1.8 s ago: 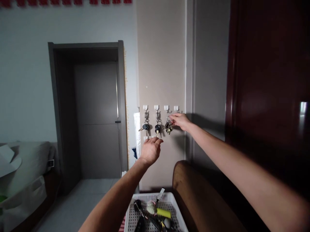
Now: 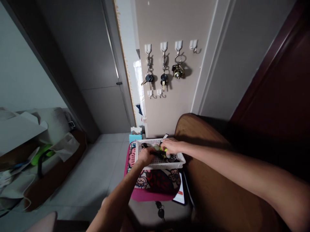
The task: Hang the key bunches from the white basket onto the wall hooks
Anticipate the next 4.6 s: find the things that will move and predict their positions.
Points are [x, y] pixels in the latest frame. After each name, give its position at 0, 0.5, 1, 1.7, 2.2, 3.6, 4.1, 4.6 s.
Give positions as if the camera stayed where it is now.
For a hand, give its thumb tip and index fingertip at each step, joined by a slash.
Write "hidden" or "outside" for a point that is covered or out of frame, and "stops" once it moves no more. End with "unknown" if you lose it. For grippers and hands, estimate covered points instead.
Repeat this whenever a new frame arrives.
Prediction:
small dark key bunch: hidden hidden hidden hidden hidden [161, 126] [182, 80] [193, 59]
left hand: [152, 156]/[157, 152] [153, 158]/[158, 154] [149, 152]/[152, 149] [151, 159]/[148, 154] [143, 146]/[147, 145] [158, 124]/[155, 119] [172, 106]/[174, 103] [172, 94]/[176, 92]
right hand: [167, 155]/[163, 152] [171, 153]/[166, 152] [165, 144]/[163, 142] [172, 149]/[170, 149] [171, 149]/[168, 150] [164, 122]/[162, 125] [185, 72]/[182, 75] [195, 51]/[193, 52]

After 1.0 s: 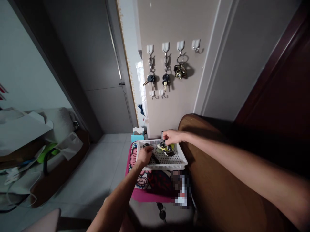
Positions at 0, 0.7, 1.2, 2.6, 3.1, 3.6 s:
small dark key bunch: hidden hidden hidden [163, 127] [184, 80] [196, 60]
left hand: [150, 153]/[153, 149] [153, 159]/[149, 155] [145, 146]/[149, 146] [160, 124]/[157, 120] [174, 106]/[176, 103] [174, 94]/[178, 92]
right hand: [167, 145]/[165, 142] [173, 150]/[172, 150] [173, 149]/[170, 150] [166, 123]/[164, 126] [187, 72]/[184, 75] [197, 51]/[196, 52]

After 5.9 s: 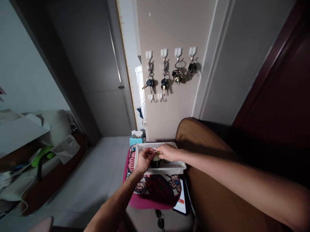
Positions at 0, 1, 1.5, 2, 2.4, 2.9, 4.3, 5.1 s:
key bunch with yellow-green tag and white charm: [156, 157] [159, 125] [161, 112] stops
key bunch with black fob and brown strap: [147, 164] [147, 164] [147, 164] [147, 164] [149, 161] [155, 158] [149, 110] [152, 113]
left hand: [154, 154]/[153, 152] [152, 131]/[152, 127] [149, 138]/[151, 134] [144, 150]/[146, 146] [147, 164]/[150, 159] [152, 161]/[155, 153] [149, 120]/[151, 116] [153, 157]/[156, 154]
right hand: [160, 155]/[157, 154] [161, 113]/[161, 115] [162, 100]/[161, 102] [165, 109]/[164, 109] [163, 163]/[160, 163] [164, 162]/[162, 161] [152, 100]/[150, 101] [164, 134]/[162, 136]

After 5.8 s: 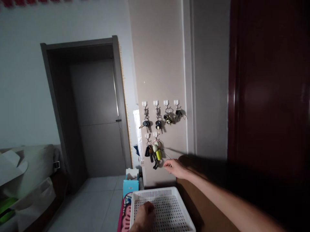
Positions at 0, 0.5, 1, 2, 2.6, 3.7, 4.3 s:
black-headed keys on a silver clip: [146, 121] [146, 121] [147, 121] [151, 102] [160, 121] hidden hidden
brass key bunch on a large ring: [169, 118] [169, 118] [167, 118] [167, 118] [166, 108] hidden hidden
left hand: [151, 215]/[156, 214] [146, 164]/[147, 160] [149, 126]/[145, 123] [156, 104]/[154, 103] [165, 120]/[164, 120] unknown
right hand: [166, 168]/[164, 169] [174, 137]/[173, 137] [169, 119]/[167, 119] [166, 118]/[168, 118] [165, 103]/[167, 103] [177, 115]/[180, 112] [173, 107]/[173, 106]

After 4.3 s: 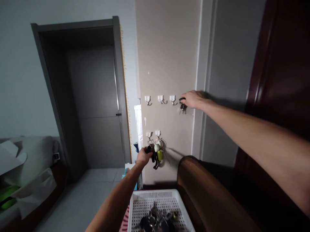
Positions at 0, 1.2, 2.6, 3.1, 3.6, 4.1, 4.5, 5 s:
key bunch with yellow-green tag and white charm: [159, 153] [159, 153] [169, 214] [172, 212] [182, 222] stops
key bunch with black fob and brown strap: [150, 150] [149, 137] [148, 224] [148, 224] [148, 224] hidden hidden hidden
left hand: [152, 155]/[149, 151] [150, 137]/[150, 138] [148, 134]/[145, 134] [149, 135]/[144, 132] [146, 211]/[147, 205] [143, 211]/[148, 201] [150, 221]/[157, 213] [149, 214]/[151, 200]
right hand: [180, 103]/[180, 103] [159, 140]/[159, 140] [164, 198]/[161, 204] [166, 199]/[164, 203] [166, 196]/[161, 198] [165, 212]/[161, 210] [170, 228]/[166, 225] [160, 195]/[159, 196]

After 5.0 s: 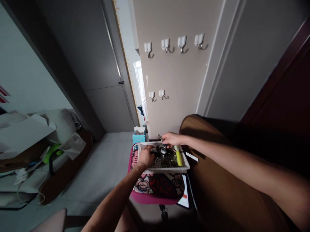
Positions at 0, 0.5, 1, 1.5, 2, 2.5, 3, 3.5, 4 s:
black-headed keys on a silver clip: [163, 144] [160, 140] [156, 141] [159, 144] [163, 144] [164, 133] [161, 127] [160, 130] [158, 130]
left hand: [154, 155]/[156, 147] [162, 147]/[160, 142] [158, 143]/[156, 139] [158, 145]/[159, 146] [157, 147]/[157, 149] [166, 139]/[164, 132] [162, 132]/[163, 128] [157, 133]/[159, 127] [161, 130]/[160, 127]
right hand: [163, 144]/[162, 144] [161, 134]/[161, 135] [161, 144]/[156, 140] [161, 139]/[158, 140] [162, 137]/[163, 139] [162, 126]/[163, 128] [163, 121]/[164, 123] stops

